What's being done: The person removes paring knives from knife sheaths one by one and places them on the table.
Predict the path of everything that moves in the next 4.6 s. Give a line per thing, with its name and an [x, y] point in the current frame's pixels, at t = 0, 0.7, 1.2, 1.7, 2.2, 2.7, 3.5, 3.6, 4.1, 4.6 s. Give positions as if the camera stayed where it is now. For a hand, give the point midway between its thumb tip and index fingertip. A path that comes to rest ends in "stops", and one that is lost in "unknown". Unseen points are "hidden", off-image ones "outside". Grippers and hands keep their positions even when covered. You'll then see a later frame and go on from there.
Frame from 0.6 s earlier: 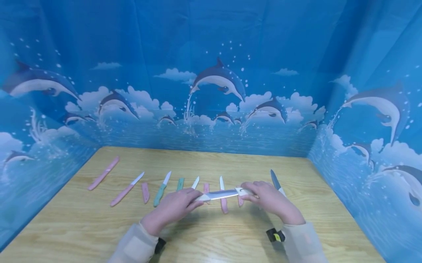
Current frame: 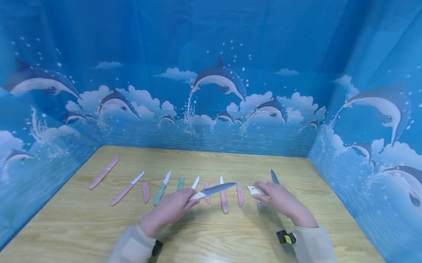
large white-handled knife: [201, 194] [198, 200] [204, 209] [210, 216] [215, 219] stops
white knife sheath: [262, 192] [258, 204] [255, 216] [246, 228] [243, 230] stops
left hand: [197, 200] [195, 203] [200, 217] [205, 231] [214, 233] [215, 228] [217, 227] [217, 227] [200, 202] [157, 165]
right hand: [252, 192] [253, 205] [250, 217] [242, 232] [240, 230] [238, 227] stops

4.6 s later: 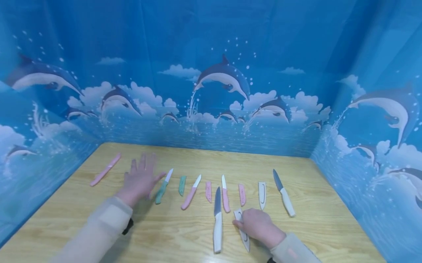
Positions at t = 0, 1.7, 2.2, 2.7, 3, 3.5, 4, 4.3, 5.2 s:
pink paring knife: [106, 170] [106, 171] [106, 173] [100, 168] [108, 161] [135, 157] [164, 164] [178, 170] [197, 181]
pink knife sheath: [115, 161] [114, 161] [115, 164] [109, 161] [118, 153] [149, 148] [181, 156] [195, 164] [212, 180]
left hand: [159, 163] [104, 178] [97, 177] [94, 174] [105, 167] [134, 160] [163, 166] [177, 173] [198, 183]
right hand: [240, 226] [239, 226] [240, 226] [243, 214] [240, 193] [228, 187] [220, 184] [207, 177] [210, 181]

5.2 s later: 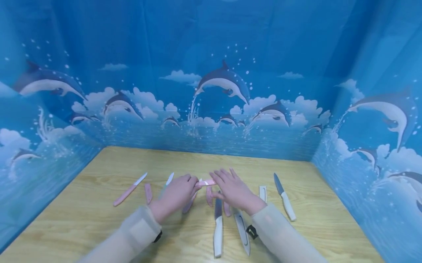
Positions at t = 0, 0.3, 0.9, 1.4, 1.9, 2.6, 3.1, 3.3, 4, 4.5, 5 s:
pink paring knife: [198, 184] [204, 190] [213, 198] [215, 203] [216, 205] stops
pink knife sheath: [212, 183] [218, 188] [229, 197] [231, 202] [232, 204] [233, 206] stops
left hand: [198, 186] [204, 192] [213, 200] [215, 205] [217, 207] [217, 209] stops
right hand: [211, 184] [215, 192] [224, 201] [225, 204] [226, 209] stops

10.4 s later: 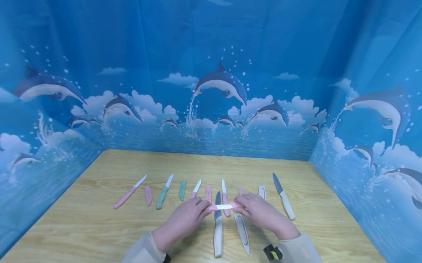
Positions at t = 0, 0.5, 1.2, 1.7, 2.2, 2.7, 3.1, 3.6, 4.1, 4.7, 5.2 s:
pink paring knife: [212, 207] [212, 208] [212, 208] [211, 207] [209, 207] [201, 204] [197, 202] [193, 206] [190, 213] [191, 219] [190, 218]
pink knife sheath: [239, 206] [240, 205] [240, 206] [240, 206] [240, 205] [245, 202] [241, 201] [235, 204] [221, 209] [203, 217] [205, 231]
left hand: [212, 211] [212, 212] [211, 210] [210, 211] [208, 211] [201, 205] [196, 204] [191, 211] [190, 212] [188, 222] [186, 231]
right hand: [233, 210] [235, 209] [234, 208] [234, 208] [235, 208] [241, 205] [238, 203] [235, 207] unknown

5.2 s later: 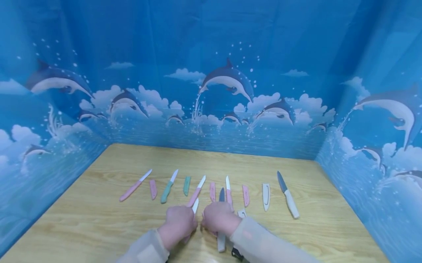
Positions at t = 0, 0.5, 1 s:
pink paring knife: [194, 214] [193, 222] [192, 224]

